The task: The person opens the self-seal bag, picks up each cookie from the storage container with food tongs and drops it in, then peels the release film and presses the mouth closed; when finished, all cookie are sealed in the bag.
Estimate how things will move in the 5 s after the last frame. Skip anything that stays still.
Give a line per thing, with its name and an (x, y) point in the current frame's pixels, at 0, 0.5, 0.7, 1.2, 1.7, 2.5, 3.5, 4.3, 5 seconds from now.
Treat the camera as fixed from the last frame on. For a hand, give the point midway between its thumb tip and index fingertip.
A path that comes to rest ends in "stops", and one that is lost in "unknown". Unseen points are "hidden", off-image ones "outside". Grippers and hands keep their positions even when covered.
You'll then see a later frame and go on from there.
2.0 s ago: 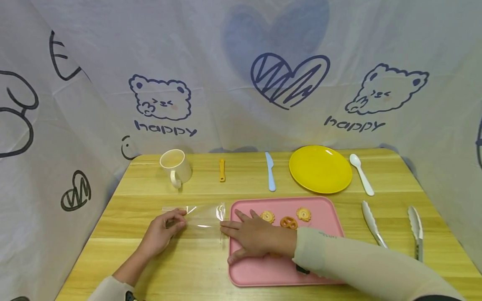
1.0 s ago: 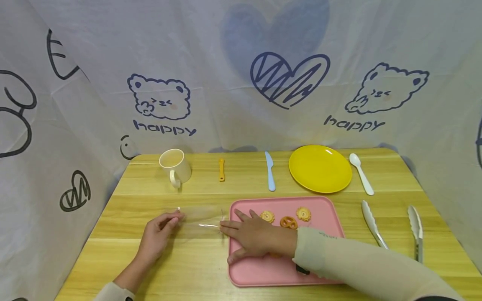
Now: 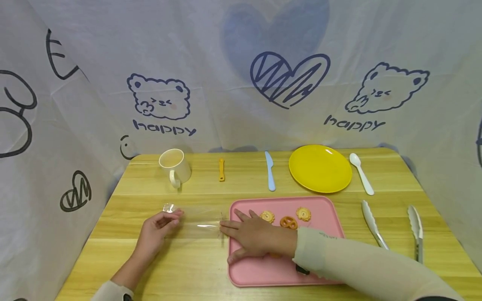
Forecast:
white-tipped metal food tongs: (403, 248) (403, 248) (403, 248) (403, 248) (403, 248) (403, 248) (403, 248) (398, 235) (365, 225)

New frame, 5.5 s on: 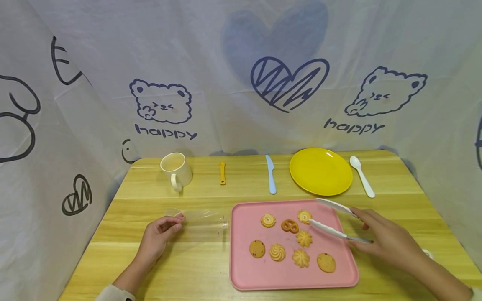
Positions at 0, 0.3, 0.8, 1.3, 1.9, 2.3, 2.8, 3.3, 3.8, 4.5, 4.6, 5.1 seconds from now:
white-tipped metal food tongs: (352, 227) (348, 224) (343, 223) (343, 223) (336, 217) (320, 215) (296, 214) (274, 215) (251, 217) (232, 222) (230, 221) (228, 223)
round swirl butter cookie: (304, 217) (304, 217) (304, 217) (305, 216) (296, 212) (283, 212) (260, 214) (238, 218) (217, 223) (199, 229) stops
right hand: (340, 222) (334, 219) (327, 218) (328, 219) (322, 212) (308, 211) (286, 210) (265, 211) (245, 213) (226, 217) (224, 218) (222, 218)

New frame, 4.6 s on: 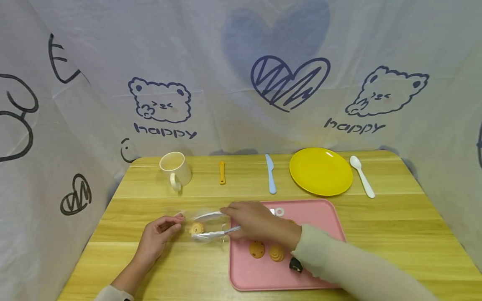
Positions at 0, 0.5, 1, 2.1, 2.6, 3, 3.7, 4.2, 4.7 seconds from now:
white-tipped metal food tongs: (230, 222) (227, 223) (240, 221) (287, 223) (298, 220) (299, 219) (299, 220) (299, 220) (290, 220)
right hand: (224, 218) (221, 218) (234, 216) (277, 219) (287, 216) (289, 215) (290, 215) (289, 215) (281, 215)

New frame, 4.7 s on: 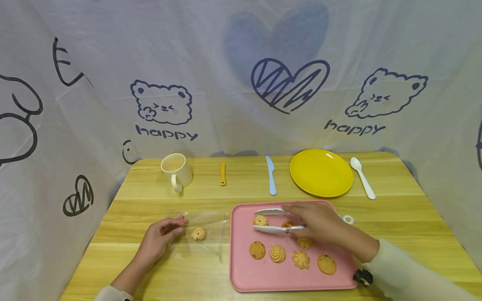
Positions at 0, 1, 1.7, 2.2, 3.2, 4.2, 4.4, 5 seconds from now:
white-tipped metal food tongs: (291, 221) (254, 224) (232, 225) (234, 224) (229, 228) (271, 222) (280, 221) (305, 225)
round swirl butter cookie: (261, 222) (224, 228) (204, 230) (205, 229) (200, 232) stops
right hand: (281, 216) (246, 220) (226, 220) (226, 219) (224, 223) (264, 217) (272, 216) (295, 222)

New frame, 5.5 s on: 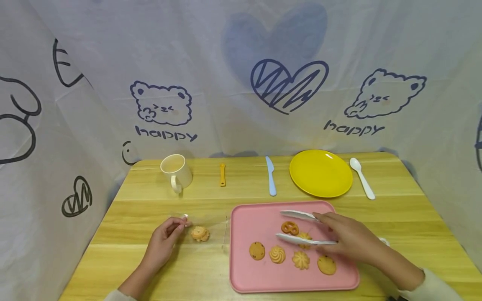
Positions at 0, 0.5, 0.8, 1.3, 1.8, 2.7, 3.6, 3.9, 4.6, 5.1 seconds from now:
white-tipped metal food tongs: (319, 231) (323, 233) (322, 232) (322, 232) (322, 232) (321, 231) (303, 223) (286, 220) (245, 222) (227, 224)
pretzel-shaped cookie: (290, 228) (290, 228) (290, 228) (290, 227) (291, 226) (294, 223) (277, 217) (260, 216) (222, 221) (205, 223)
right hand: (309, 226) (311, 229) (309, 228) (309, 228) (309, 227) (308, 225) (291, 218) (274, 216) (238, 218) (222, 219)

